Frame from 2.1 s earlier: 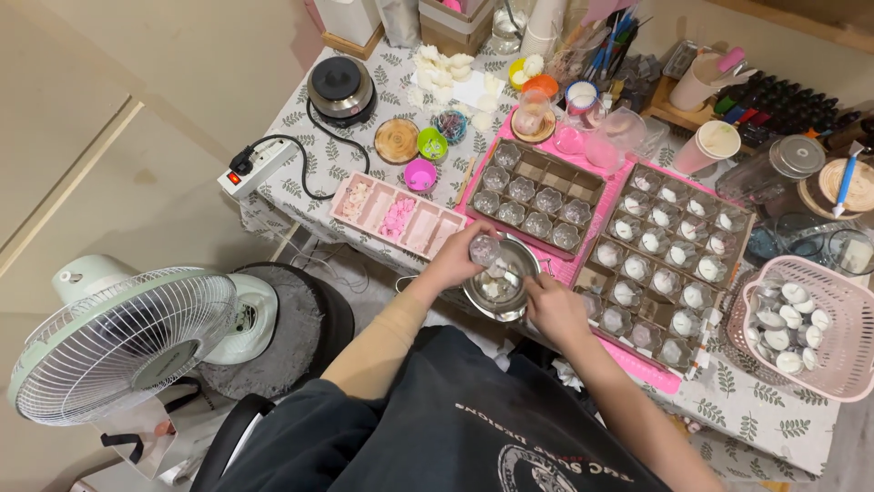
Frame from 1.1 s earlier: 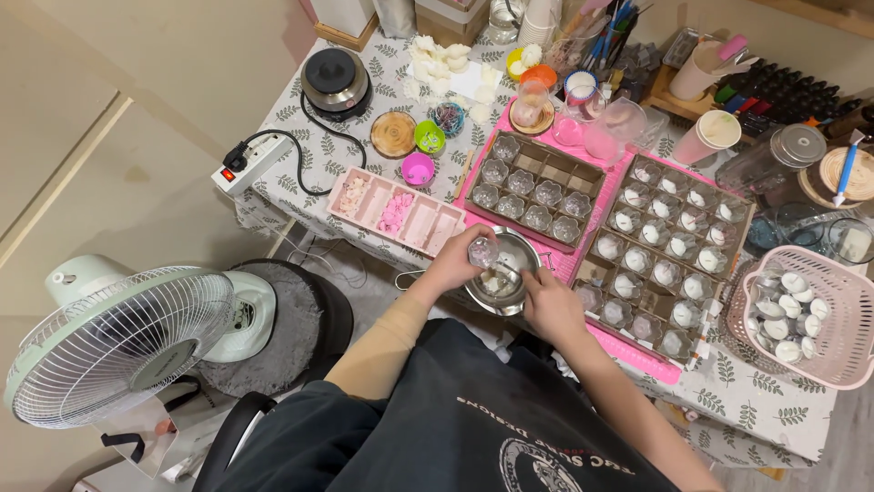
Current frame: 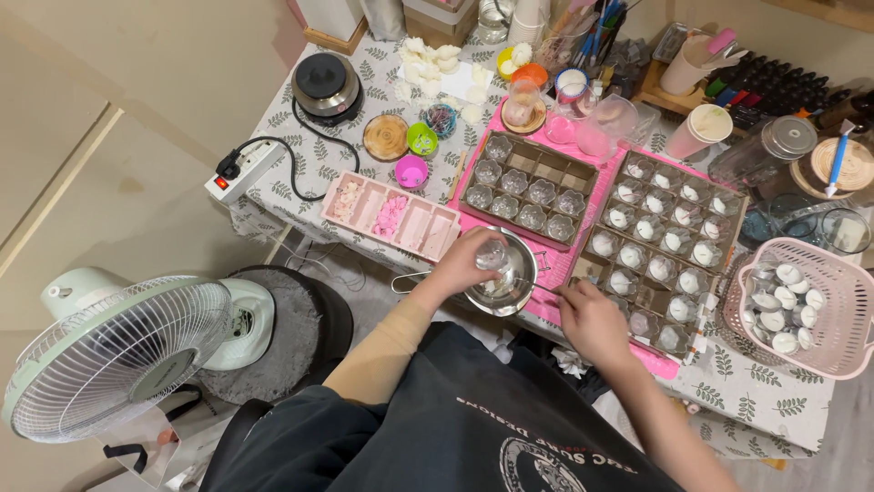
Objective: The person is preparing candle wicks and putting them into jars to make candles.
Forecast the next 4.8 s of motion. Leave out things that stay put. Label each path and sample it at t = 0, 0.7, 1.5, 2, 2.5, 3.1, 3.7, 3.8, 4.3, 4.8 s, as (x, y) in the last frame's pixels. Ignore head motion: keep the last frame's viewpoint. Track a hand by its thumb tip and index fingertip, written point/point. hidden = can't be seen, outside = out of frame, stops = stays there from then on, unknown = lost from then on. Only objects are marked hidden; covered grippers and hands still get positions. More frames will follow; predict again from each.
small clear glass candle jar: (492, 254) (601, 268) (593, 271) stops
small clear glass candle jar: (583, 294) (583, 294) (583, 294) (583, 294) (588, 294) (614, 296) (560, 279) (544, 272) (499, 263) (506, 273)
thin metal scraping tool: (545, 290) (648, 329) (668, 325) (672, 325) (688, 333) (657, 292) (612, 262) (597, 257) (532, 277) (518, 281)
left hand: (501, 280)/(503, 243) (585, 275)/(619, 262) (579, 289)/(587, 274) (579, 287)/(575, 284) (588, 288)/(580, 283) (611, 287)/(599, 282) (566, 301)/(569, 256) (553, 294)/(554, 253) (512, 280)/(515, 252) (511, 284)/(516, 260)
right hand: (564, 306)/(557, 293) (653, 357)/(638, 352) (676, 351)/(660, 348) (679, 353)/(665, 348) (693, 355)/(679, 352) (658, 313)/(652, 322) (616, 283)/(610, 294) (603, 279)/(596, 290) (554, 293)/(555, 296) (528, 293)/(536, 302)

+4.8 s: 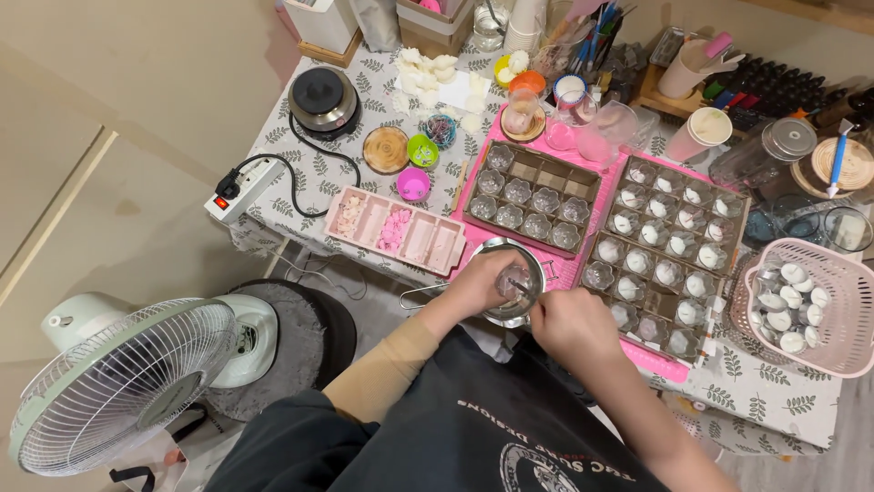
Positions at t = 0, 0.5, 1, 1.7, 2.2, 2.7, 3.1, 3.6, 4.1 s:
small clear glass candle jar: (512, 282) (513, 281) (512, 279) (515, 286) (530, 280) (526, 284) stops
thin metal scraping tool: (524, 291) (522, 285) (520, 285) (530, 289) (549, 285) (543, 287) (527, 296) (530, 294) (535, 290)
left hand: (518, 293)/(521, 269) (512, 291)/(520, 268) (511, 291)/(521, 267) (523, 290)/(522, 269) (530, 285)/(542, 265) (526, 286)/(534, 267) (509, 297)/(520, 278) (524, 297)/(529, 280) (533, 296)/(536, 278)
right hand: (536, 303)/(544, 311) (534, 297)/(539, 307) (533, 299)/(537, 308) (544, 299)/(543, 297) (567, 297)/(566, 291) (564, 294)/(566, 292) (539, 306)/(553, 309) (551, 305)/(556, 308) (568, 307)/(569, 301)

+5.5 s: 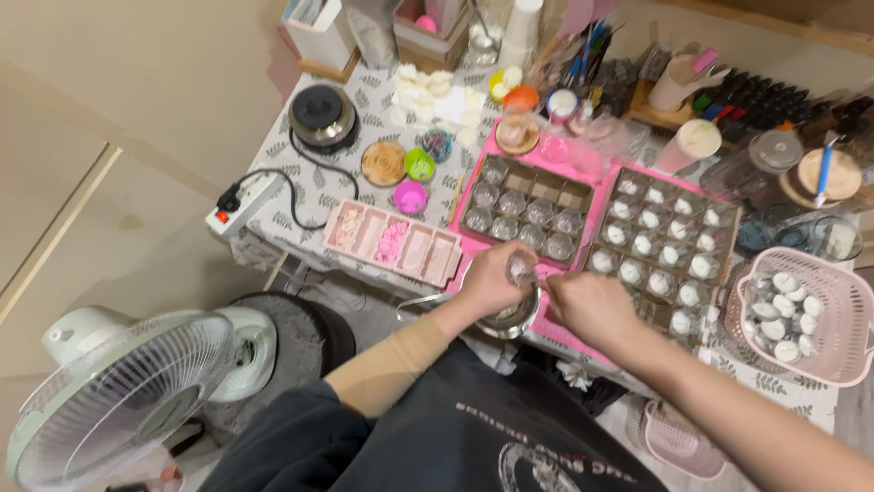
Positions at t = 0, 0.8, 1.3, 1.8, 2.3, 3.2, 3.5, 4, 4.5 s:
small clear glass candle jar: (520, 269) (521, 288) (521, 278) (514, 268) (524, 272) (534, 258) (535, 267) (521, 272) (524, 268)
thin metal scraping tool: (534, 280) (535, 289) (535, 277) (526, 274) (541, 272) (556, 268) (547, 279) (532, 278) (547, 270)
left hand: (534, 279)/(530, 257) (505, 320)/(532, 294) (526, 294)/(530, 274) (532, 272)/(522, 253) (524, 297)/(539, 246) (552, 287)/(547, 239) (544, 285)/(542, 252) (533, 285)/(532, 257) (540, 278)/(539, 253)
right hand: (548, 296)/(558, 295) (566, 291)/(563, 278) (564, 295)/(568, 287) (535, 283)/(543, 290) (552, 277)/(562, 279) (577, 301)/(593, 304) (567, 309)/(582, 310) (558, 304)/(566, 303) (566, 302)/(576, 291)

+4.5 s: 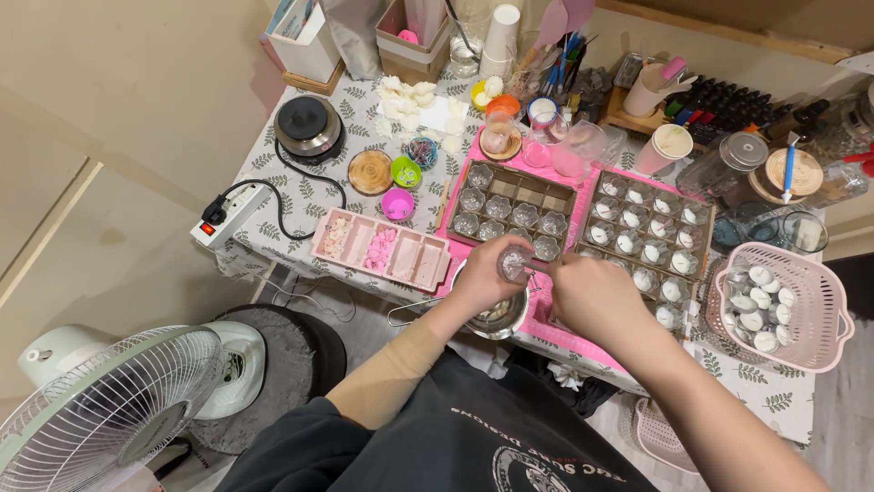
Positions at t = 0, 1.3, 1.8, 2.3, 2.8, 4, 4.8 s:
small clear glass candle jar: (515, 264) (509, 277) (511, 282) (524, 272) (533, 289) (531, 276) (534, 272)
thin metal scraping tool: (537, 265) (525, 280) (526, 282) (545, 262) (545, 283) (555, 268) (545, 281)
left hand: (530, 273)/(529, 249) (515, 289)/(519, 266) (517, 293)/(523, 273) (539, 293)/(539, 260) (553, 305)/(548, 277) (546, 292)/(545, 263) (553, 288)/(547, 255)
right hand: (556, 295)/(566, 284) (549, 307)/(546, 298) (555, 303)/(554, 298) (566, 249)/(558, 254) (598, 223)/(585, 268) (642, 217)/(629, 255) (533, 338)/(542, 350)

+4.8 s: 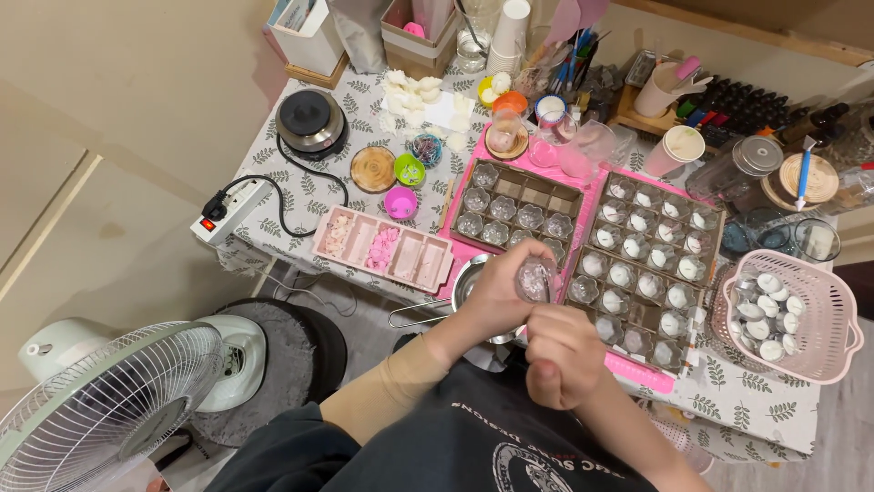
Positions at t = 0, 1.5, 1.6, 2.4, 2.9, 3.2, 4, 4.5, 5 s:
small clear glass candle jar: (535, 279) (522, 294) (518, 293) (500, 275) (495, 281) (497, 287) (499, 285) (497, 285) (501, 293)
thin metal scraping tool: (548, 292) (545, 280) (539, 280) (540, 275) (513, 307) stops
left hand: (555, 295)/(549, 262) (536, 306)/(534, 278) (530, 305)/(530, 278) (494, 294)/(509, 263) (494, 288)/(501, 280) (491, 285)/(504, 272) (499, 303)/(506, 269) (500, 297)/(504, 273) (506, 307)/(513, 287)
right hand: (536, 352)/(544, 361) (623, 223)/(612, 260) (612, 224)/(603, 260) (583, 252)/(554, 270) (526, 318)/(523, 315) (524, 317)/(521, 309) (529, 320)/(522, 308) (525, 321)/(518, 311) (532, 325)/(526, 310)

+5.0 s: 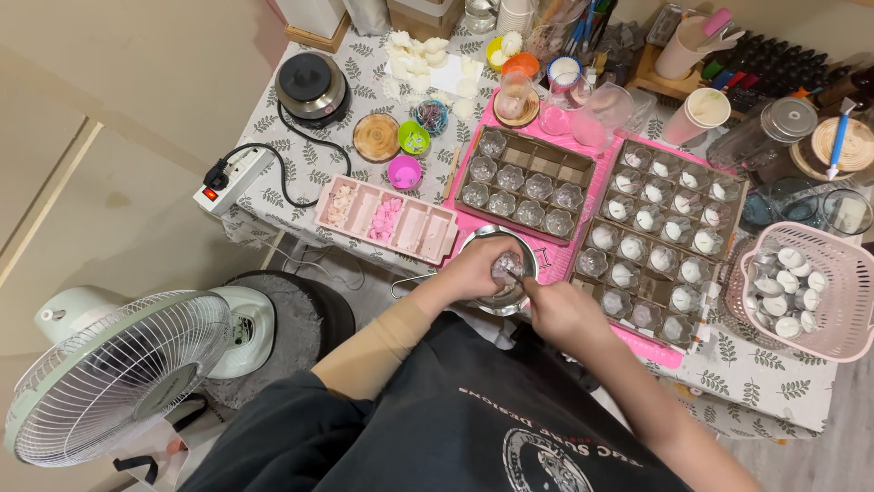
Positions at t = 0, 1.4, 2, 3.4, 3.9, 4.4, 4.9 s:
small clear glass candle jar: (507, 268) (506, 257) (503, 267) (504, 288) (515, 266) (514, 265) (515, 275)
left hand: (511, 282)/(519, 262) (515, 270)/(517, 245) (503, 289)/(518, 263) (510, 300)/(511, 284) (521, 274)/(521, 256) (520, 275)/(523, 257) (522, 290)/(523, 270)
right hand: (539, 301)/(532, 285) (531, 286)/(517, 293) (543, 299)/(537, 295) (540, 314)/(521, 292) (541, 280)/(533, 280) (537, 279)/(559, 286) (538, 288)/(556, 292)

